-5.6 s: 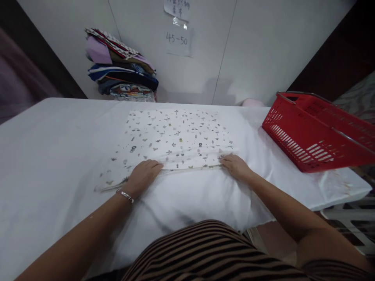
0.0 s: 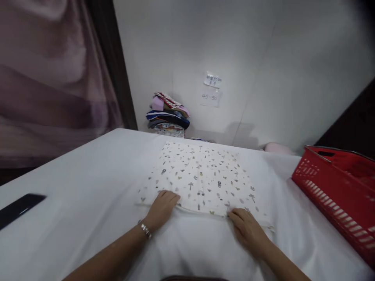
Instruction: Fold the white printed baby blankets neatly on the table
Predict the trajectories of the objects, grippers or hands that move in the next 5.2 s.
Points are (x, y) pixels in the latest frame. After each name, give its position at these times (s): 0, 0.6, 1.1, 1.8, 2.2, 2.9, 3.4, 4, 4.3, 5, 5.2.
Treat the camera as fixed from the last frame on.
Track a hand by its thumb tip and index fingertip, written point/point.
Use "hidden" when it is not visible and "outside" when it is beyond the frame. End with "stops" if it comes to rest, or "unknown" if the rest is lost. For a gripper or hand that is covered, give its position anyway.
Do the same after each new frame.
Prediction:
white printed baby blanket: (202, 177) (207, 180) (206, 180) (203, 181) (201, 179) (192, 180) stops
left hand: (171, 202)/(180, 200) (172, 204)/(176, 201) (153, 197)/(161, 194) (126, 199)/(134, 190) (132, 198)/(129, 203) (125, 196)/(127, 201) (136, 199)/(135, 202) (137, 195)/(135, 204) (135, 196)/(135, 202) (129, 201)/(138, 200) (129, 198)/(133, 201)
right hand: (239, 225)/(227, 215) (183, 208)/(178, 203) (178, 210)/(175, 200) (164, 213)/(163, 206) (148, 209)/(148, 205) (138, 194)/(142, 201) (137, 192)/(143, 197) (141, 189)/(141, 193) (139, 194)/(141, 199) (135, 196)/(137, 196) (143, 183)/(145, 187)

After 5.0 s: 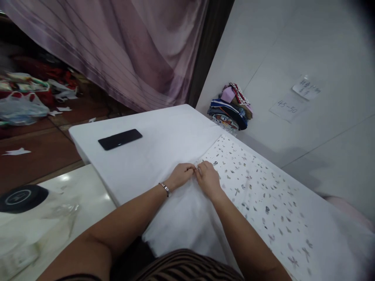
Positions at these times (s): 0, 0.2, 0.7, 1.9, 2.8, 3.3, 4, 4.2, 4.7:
left hand: (192, 170)/(196, 174) (191, 168)/(191, 170) (192, 173)/(190, 174) (195, 167)/(192, 166) (197, 165)/(191, 164) (189, 170)/(188, 167) stops
right hand: (197, 170)/(197, 170) (206, 163)/(205, 166) (208, 164)/(206, 168) (199, 167)/(198, 170) (195, 172)/(193, 172) (209, 197)/(205, 189) (251, 215)/(243, 210) (232, 195)/(226, 189) (207, 168)/(207, 162)

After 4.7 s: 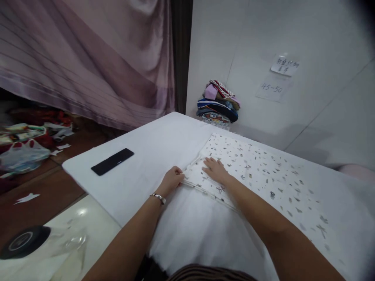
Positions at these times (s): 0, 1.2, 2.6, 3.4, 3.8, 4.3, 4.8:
white printed baby blanket: (252, 176) (242, 162) (233, 170) (248, 176) (252, 179) stops
left hand: (183, 177)/(181, 174) (180, 177)/(179, 178) (180, 175)/(178, 174) (184, 174)/(181, 171) (186, 172)/(183, 169) (239, 202)/(238, 202) (244, 206)/(242, 208)
right hand: (203, 168)/(202, 162) (207, 143)/(210, 139) (244, 157)/(248, 153) (260, 218)/(254, 209) (262, 218)/(253, 209) (261, 214)/(254, 209) (261, 210)/(257, 212)

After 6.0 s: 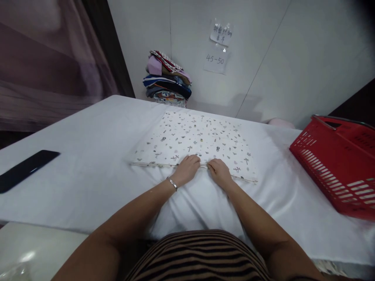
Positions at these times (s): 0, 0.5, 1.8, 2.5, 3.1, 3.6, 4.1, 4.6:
left hand: (197, 165)/(199, 168) (198, 167)/(199, 165) (198, 166)/(199, 168) (198, 167)/(200, 169) (187, 166)/(192, 166) (187, 168)/(191, 167) (168, 164)/(173, 163) (147, 161)/(154, 160)
right hand: (209, 165)/(206, 165) (208, 167)/(205, 165) (207, 167)/(204, 166) (207, 169)/(204, 166) (209, 170)/(205, 169) (201, 170)/(198, 166) (199, 171)/(196, 169) (195, 173)/(191, 172)

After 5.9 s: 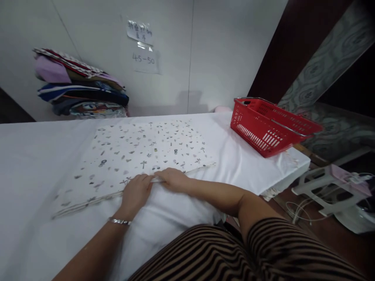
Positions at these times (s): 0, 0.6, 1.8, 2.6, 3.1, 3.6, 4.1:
left hand: (150, 182)/(153, 179) (150, 182)/(154, 180) (152, 183)/(155, 181) (159, 184)/(161, 184) stops
right hand: (162, 184)/(155, 176) (217, 160)/(219, 164) unknown

